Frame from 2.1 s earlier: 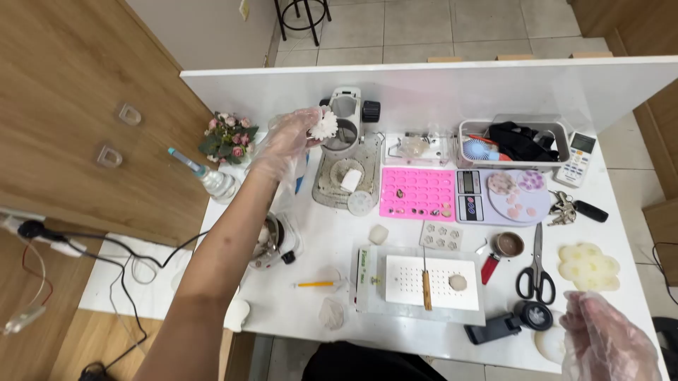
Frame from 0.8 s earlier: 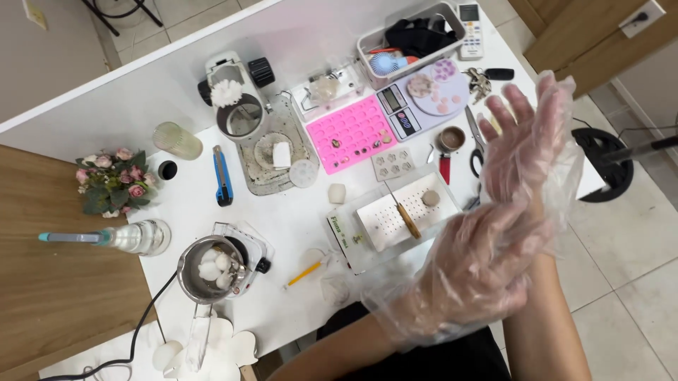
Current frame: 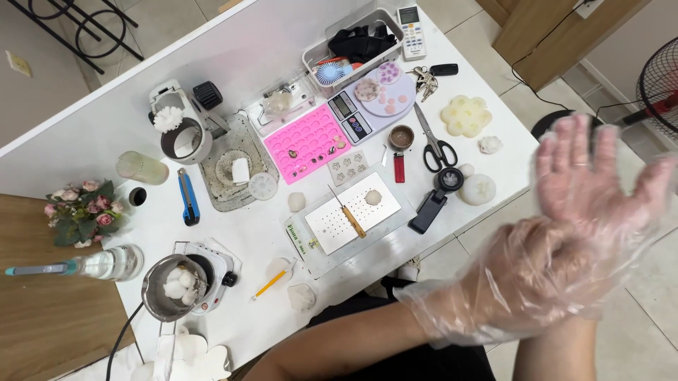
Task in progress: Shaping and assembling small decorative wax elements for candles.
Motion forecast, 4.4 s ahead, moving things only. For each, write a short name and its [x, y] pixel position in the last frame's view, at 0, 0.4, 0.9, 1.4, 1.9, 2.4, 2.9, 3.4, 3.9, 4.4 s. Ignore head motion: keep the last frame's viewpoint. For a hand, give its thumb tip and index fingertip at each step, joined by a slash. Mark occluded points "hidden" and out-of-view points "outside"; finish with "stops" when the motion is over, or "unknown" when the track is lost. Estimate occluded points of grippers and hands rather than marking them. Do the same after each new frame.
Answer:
left hand: [598, 295]/[586, 257] [569, 268]/[533, 217] [531, 212]/[497, 159] [241, 199]/[285, 144] [48, 286]/[87, 164] outside outside/[29, 237] [1, 280]/[68, 175] [261, 184]/[209, 158] [268, 327]/[266, 311]
right hand: outside/[614, 130] outside/[622, 78] [538, 70]/[425, 64] [348, 141]/[330, 139] [222, 377]/[204, 319] [223, 319]/[231, 349] [197, 303]/[186, 322] [244, 238]/[214, 251] [246, 314]/[232, 225] [354, 220]/[361, 206]

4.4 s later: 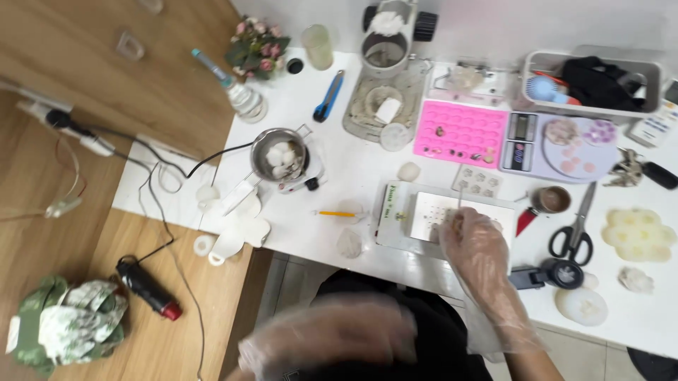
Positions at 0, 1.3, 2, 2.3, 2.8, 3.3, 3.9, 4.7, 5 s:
wooden-handled awl: [459, 215] [448, 207] [506, 284] [536, 298] [531, 281] [410, 217] [378, 195] [424, 173] [426, 171]
red lighter: [525, 220] [525, 220] [525, 220] [525, 220] [525, 220] [525, 220] [545, 213] [467, 194] [459, 191]
left hand: [315, 244]/[320, 230] [304, 271]/[295, 256] [375, 205]/[381, 191] [460, 251]/[487, 204] [472, 240]/[482, 205] [414, 188]/[427, 205] [385, 208]/[386, 198] [393, 187]/[412, 147] [396, 182]/[414, 149]
right hand: [445, 224]/[460, 217] [443, 218]/[468, 204] [520, 270]/[529, 266] [550, 303]/[544, 296] [536, 290]/[534, 275] [527, 225]/[529, 215] [534, 212]/[543, 225] [490, 154]/[463, 207] [481, 159]/[453, 205]

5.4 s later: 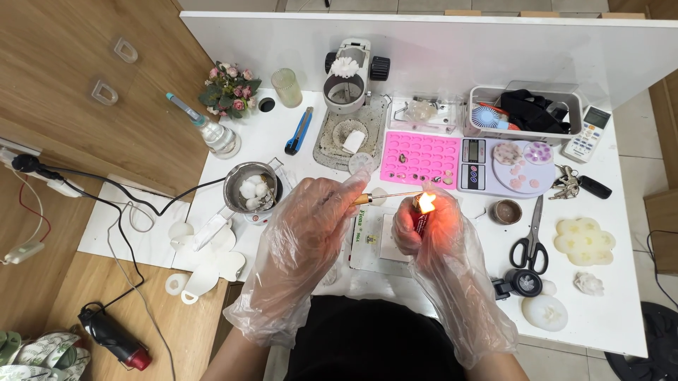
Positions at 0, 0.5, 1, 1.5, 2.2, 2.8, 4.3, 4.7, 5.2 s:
wooden-handled awl: [371, 197] [366, 197] [323, 214] [222, 280] [227, 284] [305, 222] [563, 287] [510, 253] [499, 249]
red lighter: [421, 220] [417, 217] [383, 220] [302, 249] [307, 252] [476, 199] [482, 231] stops
small round wax flower: [447, 250] [447, 250] [447, 250] [447, 250] [447, 250] [447, 250] [441, 221] [436, 200] [439, 202]
left hand: [352, 211]/[363, 179] [349, 212]/[359, 177] [309, 231]/[315, 194] [218, 301]/[204, 270] [222, 305]/[208, 275] [306, 236]/[305, 214] [442, 214]/[451, 219] [424, 178]/[445, 189] [425, 180]/[452, 189]
right hand: [432, 183]/[415, 226] [430, 182]/[411, 225] [392, 189]/[376, 230] [301, 223]/[294, 259] [303, 221]/[302, 265] [491, 188]/[470, 193] [568, 297]/[568, 282] [528, 263]/[521, 258] [511, 257]/[510, 250]

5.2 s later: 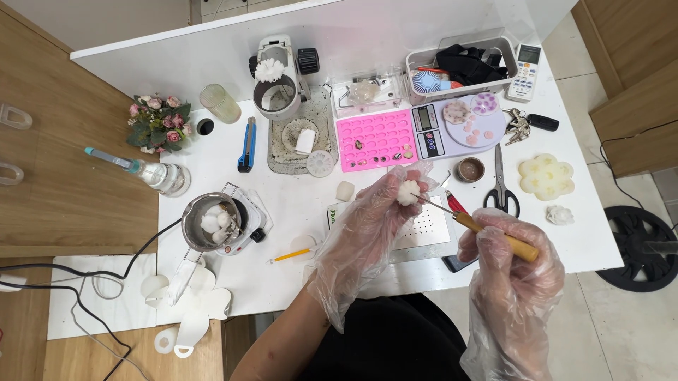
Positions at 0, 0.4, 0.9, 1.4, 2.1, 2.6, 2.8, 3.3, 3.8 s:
small round wax flower: [408, 193] [413, 193] [418, 193] [446, 199] [448, 201] [455, 211] [453, 213] [448, 211] [444, 209]
left hand: [388, 176]/[417, 176] [394, 175]/[422, 176] [400, 178]/[426, 178] [466, 218]/[442, 171] [459, 224]/[438, 182] [471, 244]/[444, 181] [469, 243]/[448, 186] [462, 241]/[440, 185] [457, 238]/[439, 187]
right hand: [492, 233]/[490, 224] [486, 246]/[490, 236] [482, 244]/[485, 236] [474, 215]/[466, 216] [472, 216]/[452, 202] [464, 218]/[462, 185] [466, 211]/[461, 187] [460, 221]/[462, 196] [457, 218]/[449, 211]

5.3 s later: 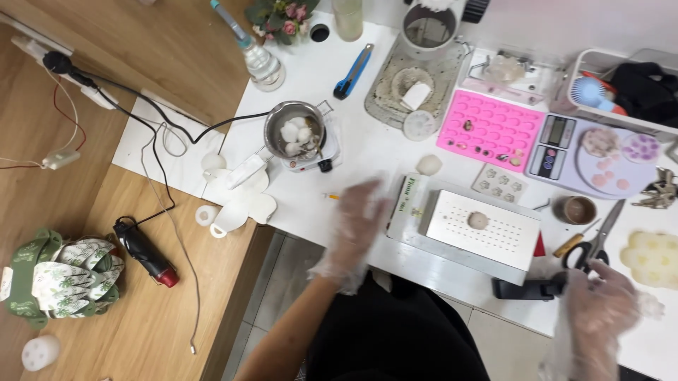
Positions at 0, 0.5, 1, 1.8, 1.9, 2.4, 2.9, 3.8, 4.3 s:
left hand: [387, 201]/[380, 184] [382, 210]/[387, 186] [389, 161]/[384, 166] [334, 162]/[345, 167] [314, 168]/[320, 174] [401, 220]/[412, 221] [397, 195]/[401, 212] [416, 223]/[412, 224] [361, 155]/[367, 157]
right hand: [577, 275]/[592, 275] [568, 296]/[581, 296] [562, 301]/[575, 298] [438, 214]/[434, 213] [443, 215]/[437, 216] [418, 230]/[406, 243] [430, 249]/[417, 253] [424, 255]/[416, 262] [495, 294]/[482, 293]

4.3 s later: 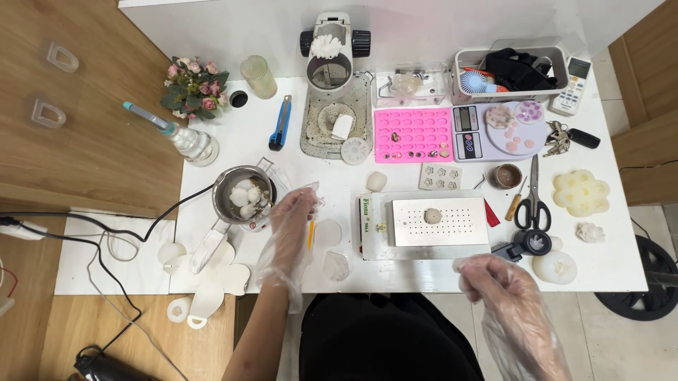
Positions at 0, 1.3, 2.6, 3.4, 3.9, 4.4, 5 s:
small clear bag of wicks: [406, 84] [412, 48] hidden hidden [386, 80] stops
left hand: [309, 192]/[314, 193] [408, 45]/[408, 48] [393, 81]/[393, 85] [421, 63]/[420, 68] [453, 84]/[453, 92] [420, 151]/[420, 152] [351, 190]/[350, 200]

